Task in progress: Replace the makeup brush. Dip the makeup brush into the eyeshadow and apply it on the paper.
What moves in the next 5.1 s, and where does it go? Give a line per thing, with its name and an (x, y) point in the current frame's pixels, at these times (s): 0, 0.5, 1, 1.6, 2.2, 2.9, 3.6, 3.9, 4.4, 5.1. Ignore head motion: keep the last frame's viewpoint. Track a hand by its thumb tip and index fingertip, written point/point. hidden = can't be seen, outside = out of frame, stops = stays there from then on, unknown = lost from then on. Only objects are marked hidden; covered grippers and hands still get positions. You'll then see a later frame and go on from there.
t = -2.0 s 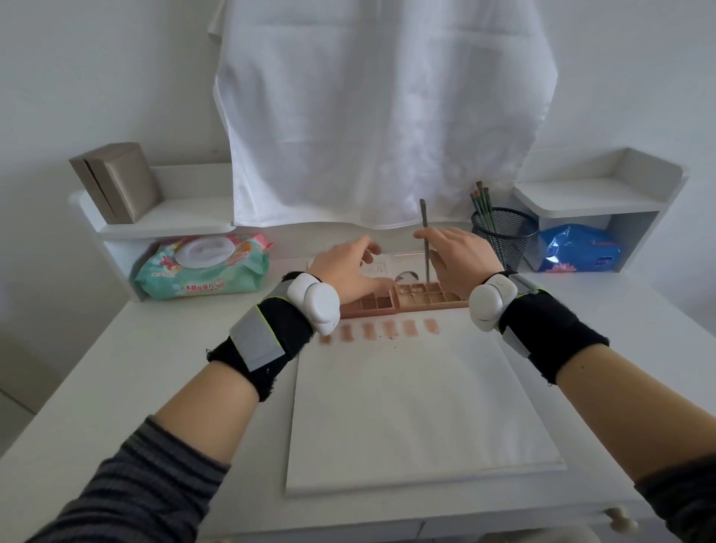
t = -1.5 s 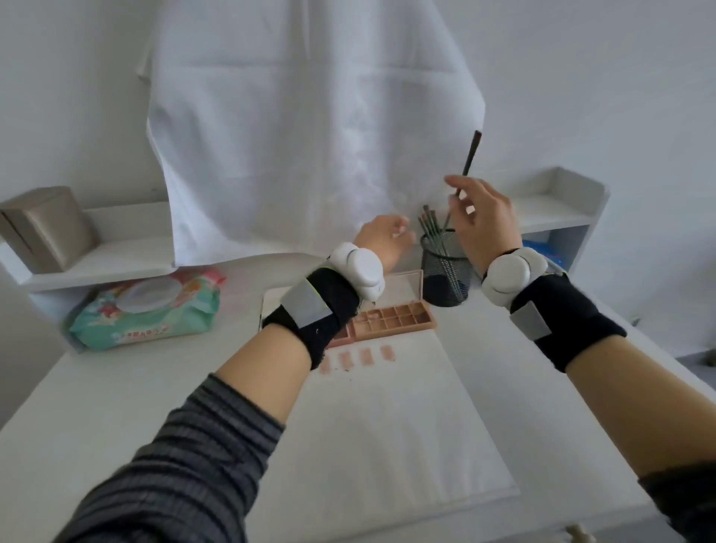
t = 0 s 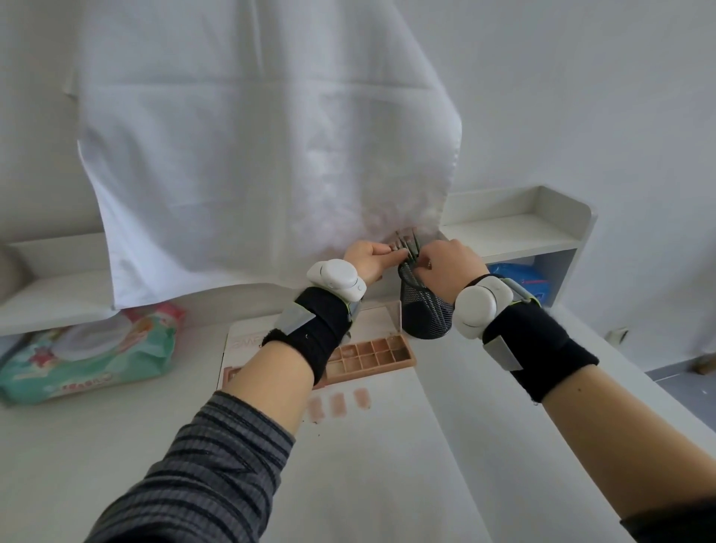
green-handled makeup brush: (412, 266) (366, 243) (325, 291) (297, 320) (303, 324) (299, 331) (298, 336) (296, 341) (303, 331) (317, 329)
pink eyeshadow palette with clear lid: (233, 378) (233, 378) (233, 378) (247, 400) (251, 391) (258, 385) (253, 387) (255, 386) (252, 389) (250, 390)
left hand: (407, 251)/(399, 267) (343, 222)/(345, 228) (282, 324)/(280, 316) (257, 410)/(241, 346) (257, 410)/(242, 340) stops
right hand: (419, 263)/(422, 265) (352, 270)/(359, 283) (295, 298)/(296, 305) (278, 322)/(287, 331) (287, 321)/(289, 338) (284, 330)/(283, 346) (283, 335)/(286, 348) (281, 340)/(286, 355) (284, 333)/(288, 342) (301, 318)/(303, 336)

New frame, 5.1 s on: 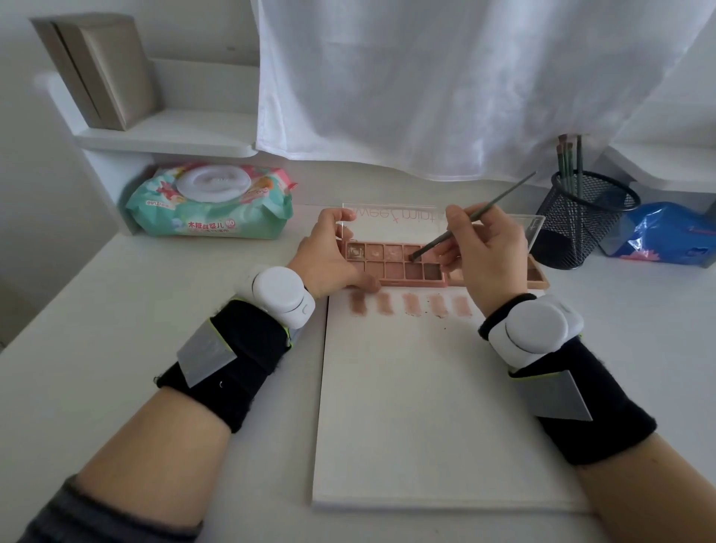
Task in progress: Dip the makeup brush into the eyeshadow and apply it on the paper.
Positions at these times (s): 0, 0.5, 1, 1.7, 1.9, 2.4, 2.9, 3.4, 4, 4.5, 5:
green-handled makeup brush: (470, 218) (469, 226) (540, 236) (570, 268) (564, 269) (574, 268) (577, 266) (574, 268) (561, 271) stops
left hand: (387, 288)/(358, 220) (388, 285)/(361, 222) (406, 271)/(364, 220) (397, 238)/(353, 215) (396, 236)/(354, 215) (393, 233)/(354, 219) stops
right hand: (451, 203)/(453, 222) (468, 201)/(463, 221) (533, 215)/(516, 237) (550, 261)/(539, 271) (540, 265)/(532, 276) (555, 262)/(543, 275) (559, 258)/(547, 273) (555, 261)/(545, 276) (544, 266)/(533, 278) (545, 266)/(532, 281) (547, 263)/(536, 276)

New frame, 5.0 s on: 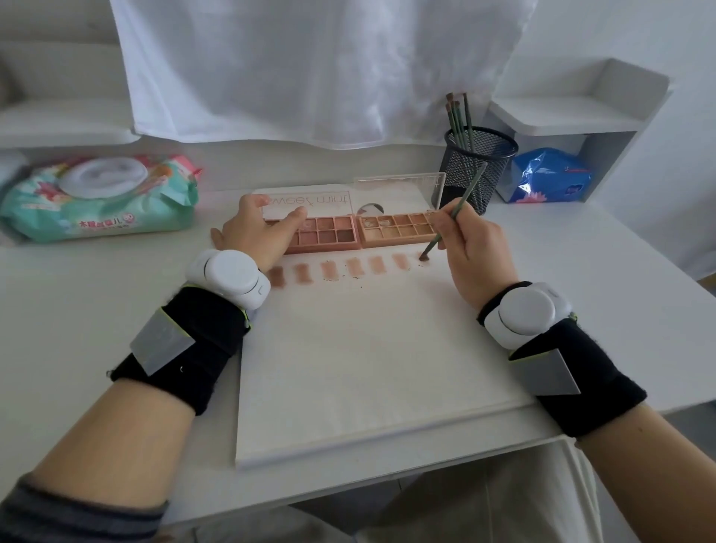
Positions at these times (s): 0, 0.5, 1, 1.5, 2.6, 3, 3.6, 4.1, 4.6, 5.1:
green-handled makeup brush: (454, 213) (464, 209) (455, 214) (459, 213) (467, 211) (464, 211) (455, 187) (363, 203) (364, 208) (455, 200)
left hand: (300, 204)/(268, 199) (299, 204)/(268, 198) (299, 204)/(267, 199) (299, 204)/(268, 200) (278, 196)/(268, 192) (266, 202)/(262, 187) (248, 214)/(252, 188) (251, 210)/(255, 179) (248, 216)/(254, 182) (253, 214)/(259, 185)
right hand: (440, 212)/(434, 225) (446, 210)/(441, 225) (438, 213)/(432, 227) (441, 211)/(439, 230) (450, 207)/(446, 228) (446, 209)/(443, 231) (424, 184)/(416, 191) (347, 197)/(342, 210) (348, 202)/(344, 218) (453, 178)/(443, 199)

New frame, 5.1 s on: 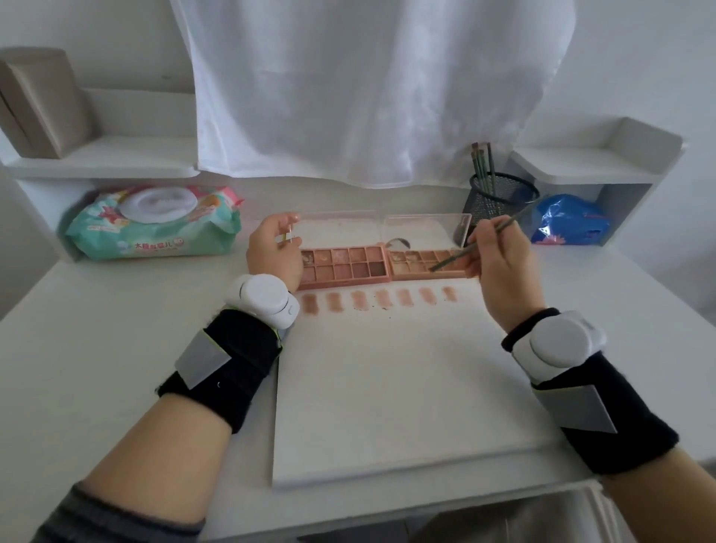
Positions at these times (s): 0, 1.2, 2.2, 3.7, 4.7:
green-handled makeup brush: (481, 241) (494, 254) (534, 225) (380, 238) (411, 236)
right hand: (479, 221)/(470, 239) (485, 241)/(480, 259) (515, 212)/(504, 220) (362, 234)/(362, 247) (408, 220)/(401, 235)

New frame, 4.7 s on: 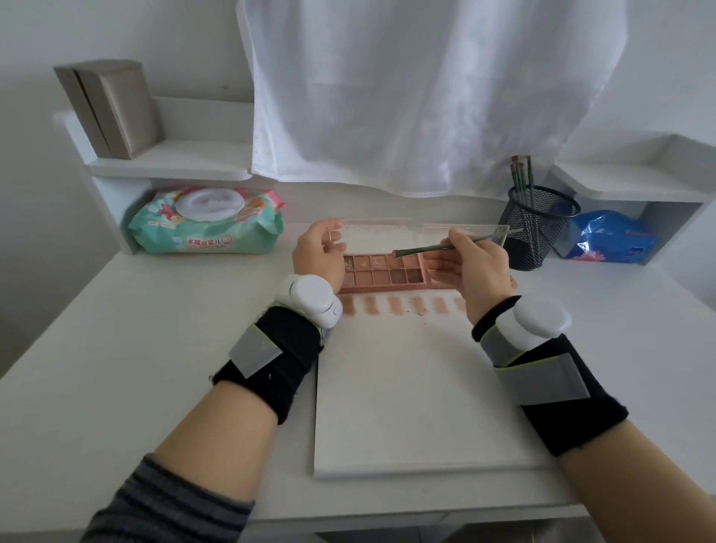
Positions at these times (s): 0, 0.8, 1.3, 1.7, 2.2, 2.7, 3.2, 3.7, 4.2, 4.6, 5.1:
green-handled makeup brush: (450, 245) (550, 276) (551, 279) (549, 276) (556, 274) (557, 272) (551, 272) (552, 271) (547, 272) (546, 275) (552, 282)
left hand: (320, 251)/(339, 226) (335, 235)/(330, 226) stops
right hand: (448, 230)/(440, 244) (542, 265)/(533, 275) (537, 270)/(530, 285) (537, 269)/(528, 279) (542, 265)/(534, 278) (544, 264)/(537, 278) (539, 263)/(532, 275) (541, 262)/(533, 272) (531, 267)/(524, 279) (531, 268)/(523, 278) (540, 272)/(530, 289)

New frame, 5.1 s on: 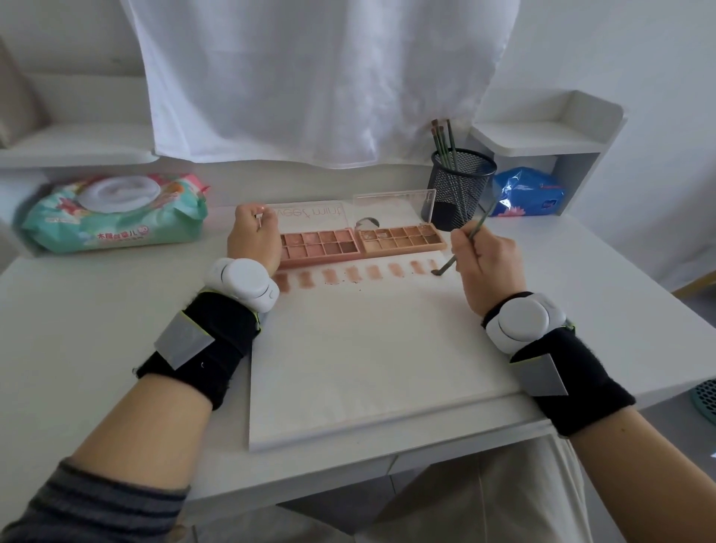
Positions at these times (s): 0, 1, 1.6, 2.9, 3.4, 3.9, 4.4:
green-handled makeup brush: (470, 236) (478, 241) (465, 237) (478, 236) (497, 227) (474, 239) (475, 237)
left hand: (264, 208)/(259, 205) (262, 208)/(260, 205) (262, 208)/(260, 206) (258, 222)/(259, 208) (252, 235)/(256, 208) (258, 234)/(258, 210) (260, 232)/(264, 212)
right hand: (458, 228)/(453, 245) (475, 218)/(470, 235) (446, 231)/(449, 247) (466, 220)/(466, 237) (482, 212)/(479, 227) (462, 220)/(462, 237) (464, 220)/(463, 236)

